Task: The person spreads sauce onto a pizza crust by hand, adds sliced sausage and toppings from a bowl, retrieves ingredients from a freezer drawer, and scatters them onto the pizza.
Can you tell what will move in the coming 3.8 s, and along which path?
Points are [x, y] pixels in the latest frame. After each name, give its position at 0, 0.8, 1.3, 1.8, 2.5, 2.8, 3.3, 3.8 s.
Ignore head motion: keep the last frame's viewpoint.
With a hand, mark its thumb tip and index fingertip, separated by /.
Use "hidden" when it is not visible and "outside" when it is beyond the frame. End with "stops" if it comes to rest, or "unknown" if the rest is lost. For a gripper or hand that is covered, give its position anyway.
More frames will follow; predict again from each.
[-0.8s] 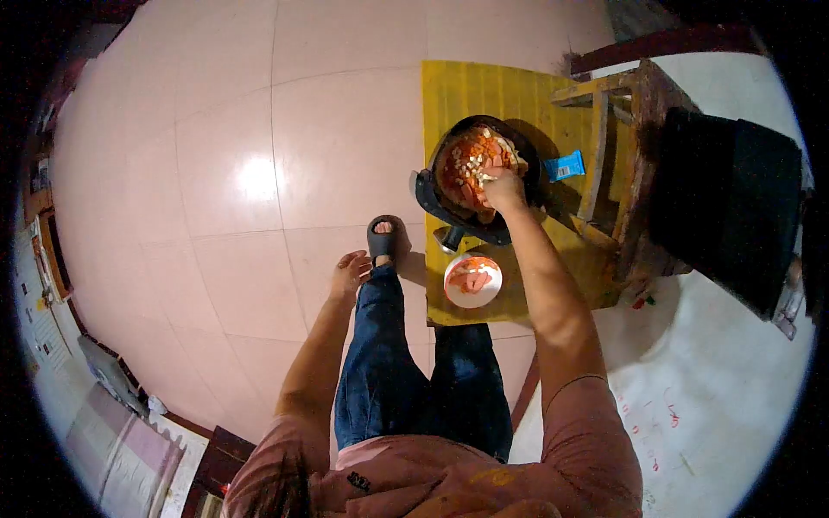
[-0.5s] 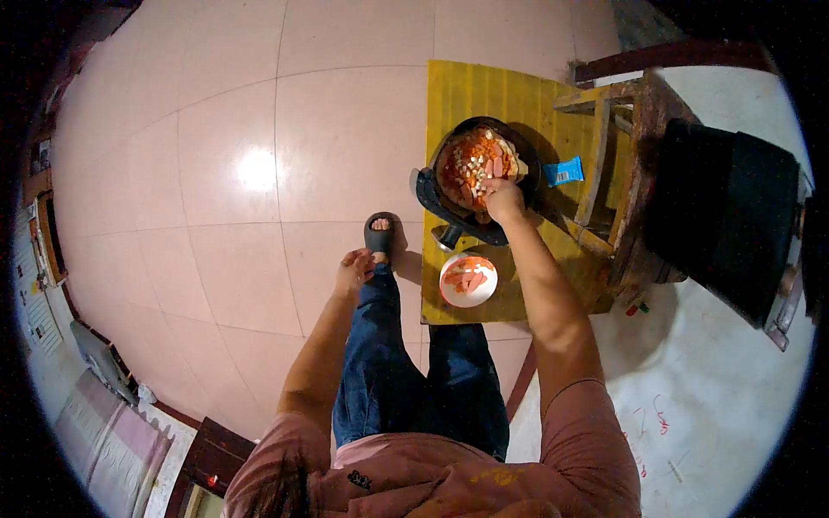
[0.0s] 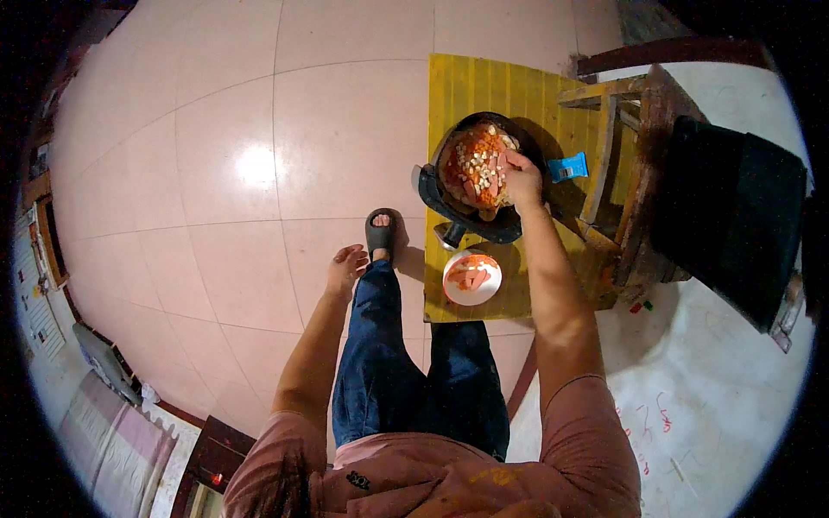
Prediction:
white bowl: [471, 277] [471, 277] [473, 277] [475, 288] [491, 234] [493, 208] [490, 203] [483, 199]
bunch of sausage slices with sauce: [473, 277] [473, 277] [474, 277] [475, 290] [491, 222] [495, 198] [493, 184] [510, 156]
left hand: [357, 250]/[361, 246] [370, 259]/[371, 254] [457, 298]/[450, 275] [458, 306]/[448, 284] [470, 239]/[458, 204] [475, 203]/[462, 180] [480, 195]/[459, 190] [478, 186]/[458, 189]
right hand: [501, 168]/[502, 152] [512, 207]/[516, 194] [488, 301]/[490, 290] [482, 320]/[477, 311] [470, 255]/[463, 225] [479, 235]/[461, 217] [462, 215]/[458, 194] [490, 202]/[477, 178]

